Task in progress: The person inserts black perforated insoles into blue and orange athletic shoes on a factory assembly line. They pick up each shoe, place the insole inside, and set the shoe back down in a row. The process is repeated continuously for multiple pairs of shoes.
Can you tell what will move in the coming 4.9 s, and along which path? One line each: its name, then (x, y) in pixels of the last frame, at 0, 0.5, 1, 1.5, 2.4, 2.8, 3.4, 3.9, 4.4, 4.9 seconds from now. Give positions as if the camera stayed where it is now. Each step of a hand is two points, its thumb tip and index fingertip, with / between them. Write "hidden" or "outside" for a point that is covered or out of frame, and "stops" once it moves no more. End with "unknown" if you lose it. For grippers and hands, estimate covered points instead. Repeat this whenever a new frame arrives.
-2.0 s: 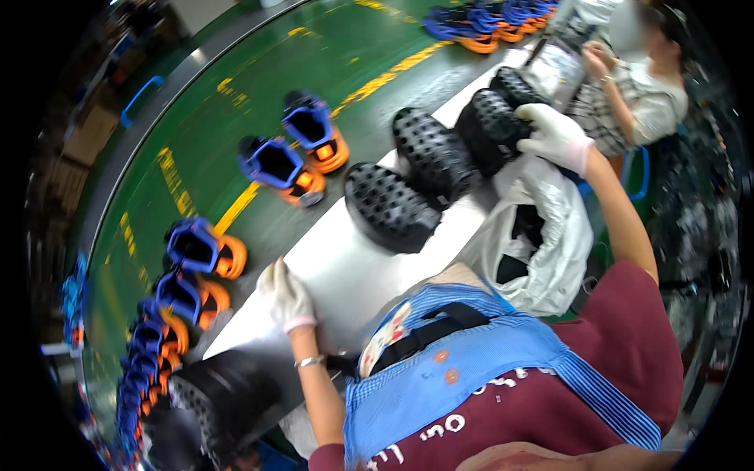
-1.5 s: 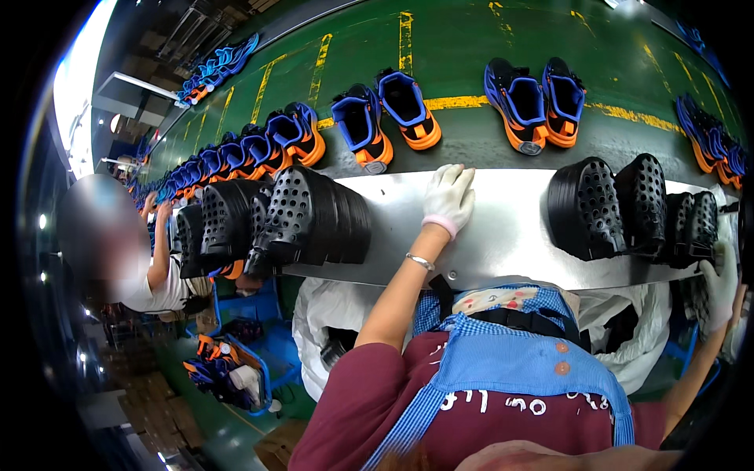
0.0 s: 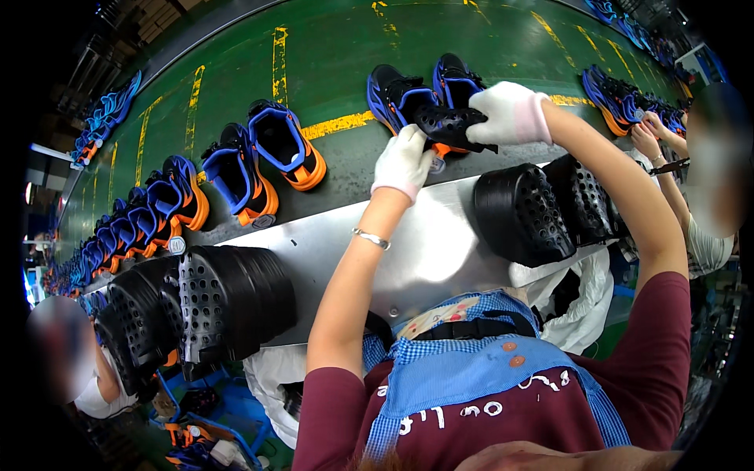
blue and orange athletic shoe: (401, 106) (397, 108) (398, 108) (404, 108) (390, 120) stops
black perforated insole: hidden hidden hidden hidden (645, 187) (646, 187) (532, 183) (469, 148) (465, 155) (491, 160)
left hand: (433, 153)/(426, 132) (439, 150)/(430, 140) (441, 156)/(424, 158) (436, 155)/(423, 157) (400, 176)/(385, 146) (412, 181)/(404, 153) (512, 163)/(516, 133) (441, 125)/(456, 120) (429, 135)/(461, 106) (472, 154)/(474, 113)
right hand: (478, 132)/(489, 121) (417, 120)/(416, 114) (405, 111)/(406, 105) (421, 115)/(427, 110) (630, 225)/(638, 211) (635, 226)/(643, 217) (574, 210)/(571, 171) (508, 183)/(520, 159) (522, 211)/(525, 163) (517, 214)/(524, 166)

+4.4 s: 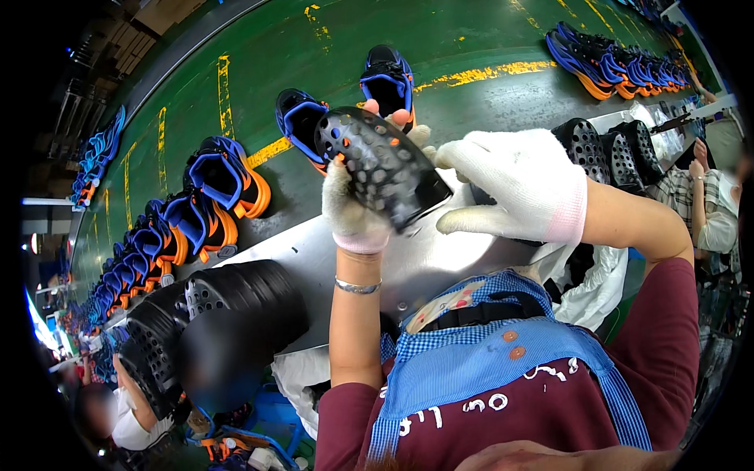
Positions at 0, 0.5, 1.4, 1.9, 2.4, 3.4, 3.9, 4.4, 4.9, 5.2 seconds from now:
blue and orange athletic shoe: (388, 85) (388, 85) (384, 91) (397, 97) (397, 98) (380, 118) stops
blue and orange athletic shoe: (577, 65) (577, 65) (577, 65) (577, 65) (577, 65) (577, 65) (577, 65) (577, 65) (550, 71) (467, 77)
black perforated insole: (379, 165) (402, 169) (424, 114) (408, 94) (410, 98) (625, 124) (628, 102) hidden hidden hidden
left hand: (326, 157)/(371, 106) (375, 168)/(383, 112) (393, 133)/(380, 115) (443, 137)/(436, 123) (444, 135)/(435, 127) (413, 145)/(401, 123) (469, 153)/(464, 134) (442, 164)/(436, 152) (448, 152)/(446, 139) (504, 134)/(504, 107)
right hand: (453, 220)/(449, 162) (453, 222)/(453, 163) (449, 120)/(466, 111) (424, 105)/(436, 99) (422, 103)/(437, 98) (645, 147)/(644, 136) (643, 116)/(648, 115) (613, 78)/(614, 71) (568, 73)/(574, 74) (483, 84)/(496, 80)

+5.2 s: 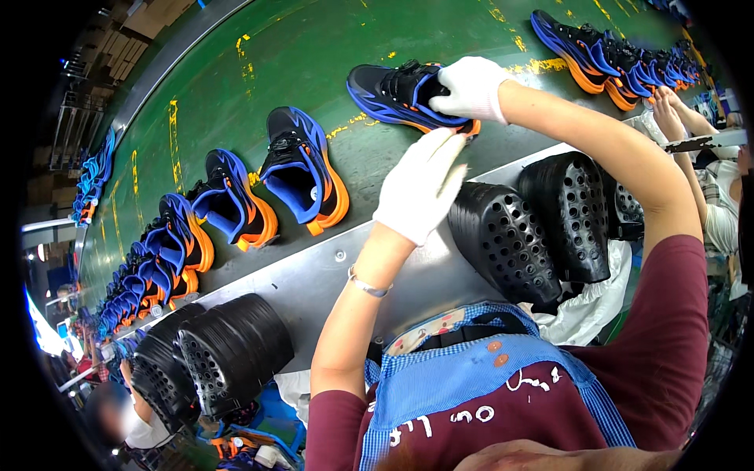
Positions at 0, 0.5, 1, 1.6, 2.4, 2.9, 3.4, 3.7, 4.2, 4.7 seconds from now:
blue and orange athletic shoe: (303, 168) (303, 168) (303, 168) (303, 168) (306, 169) (329, 165) (311, 166) (311, 166) (324, 167) (327, 159)
blue and orange athletic shoe: (410, 99) (389, 96) (387, 89) (397, 107) (379, 113) stops
black perforated insole: hidden hidden hidden hidden (654, 165) (681, 160) (401, 242) (374, 214) (351, 169) hidden
left hand: (458, 171)/(457, 138) (471, 143)/(456, 110) (461, 114)/(446, 119) (439, 157)/(417, 161) (315, 187)/(293, 169) (364, 186)/(342, 174) (390, 262)/(400, 190) (359, 224)/(378, 202) (305, 144)/(295, 134) (328, 164)/(314, 160)
right hand: (440, 100)/(460, 92) (408, 93)/(407, 86) (403, 91)/(401, 86) (481, 85)/(474, 64) (658, 195)/(670, 178) (681, 187)/(692, 174) (468, 276)/(460, 234) (415, 236)/(435, 205) (371, 160)/(397, 135) (346, 160)/(351, 153)

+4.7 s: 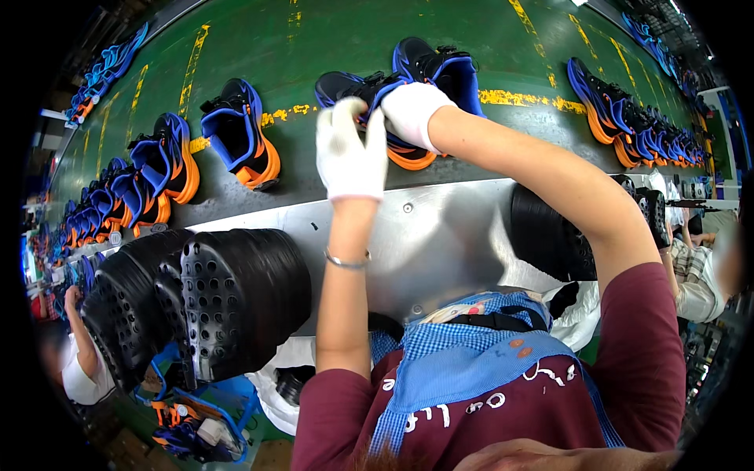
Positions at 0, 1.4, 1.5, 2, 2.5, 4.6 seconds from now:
blue and orange athletic shoe: (375, 115) (342, 116) (305, 117) (285, 112) stops
blue and orange athletic shoe: (593, 100) (593, 100) (593, 100) (593, 100) (593, 100) (575, 85)
black perforated insole: hidden hidden hidden (669, 221) (669, 221) (643, 164)
left hand: (381, 117)/(366, 109) (374, 143)/(367, 138) (329, 139)/(323, 133) (418, 172)/(407, 145) (417, 177)/(408, 164) (589, 127)/(585, 116)
right hand: (392, 123)/(395, 120) (540, 175)/(525, 145) (607, 189)/(597, 158) (685, 244)/(688, 237) (658, 238)/(669, 231) (661, 194)/(666, 200)

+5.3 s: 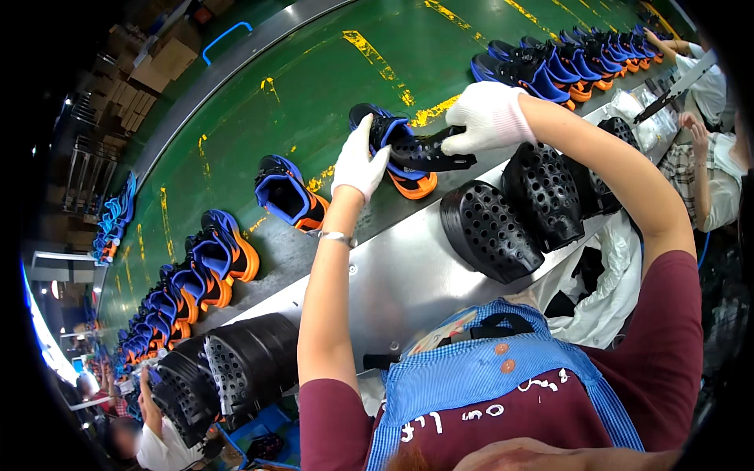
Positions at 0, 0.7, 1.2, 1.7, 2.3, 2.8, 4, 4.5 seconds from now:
blue and orange athletic shoe: (395, 148) (396, 155) (384, 147) (378, 152) (384, 147) (322, 175) (297, 191) (297, 191)
blue and orange athletic shoe: (518, 77) (518, 77) (518, 77) (518, 77) (518, 77) (503, 86) (454, 108) (377, 151)
blue and orange athletic shoe: (542, 67) (542, 67) (542, 67) (542, 67) (542, 67) (529, 65) (491, 88) (426, 121)
left hand: (387, 147)/(366, 115) (379, 135)/(363, 122) (434, 185)/(422, 177) (417, 188)/(403, 193) (426, 182)/(412, 181) (350, 207)/(333, 206) (352, 232)/(338, 215) (369, 244)/(357, 226)
right hand: (452, 147)/(475, 130) (392, 148)/(397, 143) (376, 156)/(376, 143) (379, 159)/(373, 155) (376, 149)/(374, 140) (517, 119)/(529, 113) (486, 94)/(492, 91) (549, 106)/(538, 96)

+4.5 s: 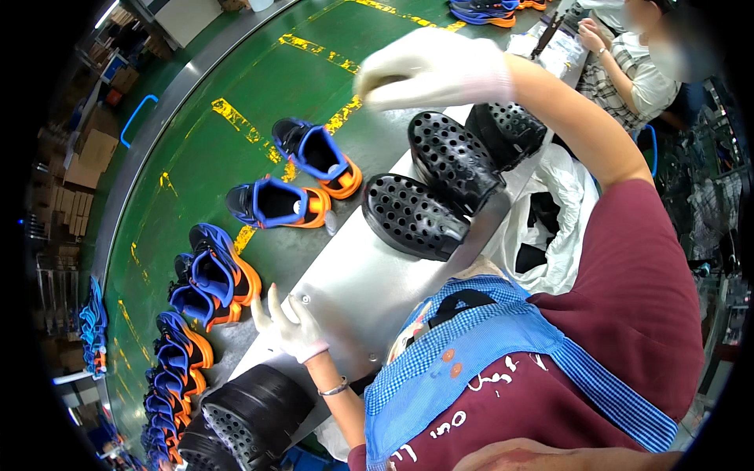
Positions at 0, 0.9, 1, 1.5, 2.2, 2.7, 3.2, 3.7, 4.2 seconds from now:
blue and orange athletic shoe: (279, 205) (279, 205) (279, 205) (279, 205) (279, 205) (279, 205) (277, 207) (275, 213) (265, 211)
black perforated insole: (512, 124) (512, 124) (512, 124) (546, 114) (331, 237) (315, 237) (280, 209) hidden hidden
left hand: (289, 300)/(271, 288) (323, 289)/(306, 274) (327, 284)/(311, 269) (316, 267)/(304, 252) (250, 231)/(285, 186) (263, 241)/(279, 213) (241, 207)/(231, 199) (228, 210)/(227, 207) (315, 215)/(295, 211)
right hand: (377, 104)/(372, 96) (536, 138)/(535, 118) (539, 142)/(539, 121) (554, 142)/(558, 123) (405, 263)/(374, 203) (353, 239)/(353, 202) (294, 201)/(303, 175) (273, 217)/(276, 209) (261, 212)/(260, 208)

